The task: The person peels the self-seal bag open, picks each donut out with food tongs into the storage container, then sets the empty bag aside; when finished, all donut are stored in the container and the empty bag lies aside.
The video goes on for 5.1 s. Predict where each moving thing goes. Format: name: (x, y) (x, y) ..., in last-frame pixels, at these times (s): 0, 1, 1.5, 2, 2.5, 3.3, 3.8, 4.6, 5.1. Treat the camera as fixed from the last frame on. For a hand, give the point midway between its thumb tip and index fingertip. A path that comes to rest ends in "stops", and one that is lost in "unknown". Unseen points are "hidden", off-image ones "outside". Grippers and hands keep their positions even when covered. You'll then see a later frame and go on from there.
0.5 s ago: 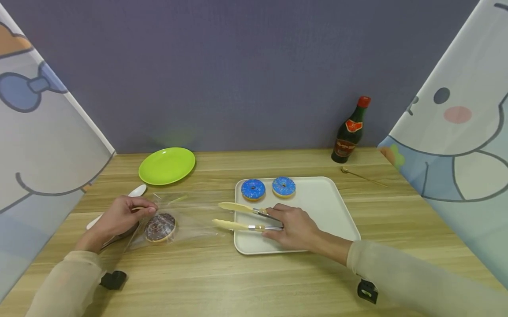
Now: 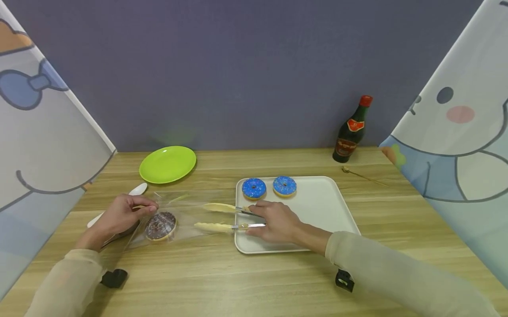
yellow-tipped food tongs: (230, 218) (204, 222) (202, 223) (202, 223) (211, 217) (245, 224) (265, 227) (309, 229) (339, 230)
chocolate sprinkled donut: (160, 226) (160, 226) (160, 226) (161, 226) (172, 215) (204, 217) (224, 217) (265, 211) (298, 204)
right hand: (245, 225) (219, 224) (216, 226) (216, 227) (226, 223) (261, 233) (282, 238) (325, 243) (359, 249)

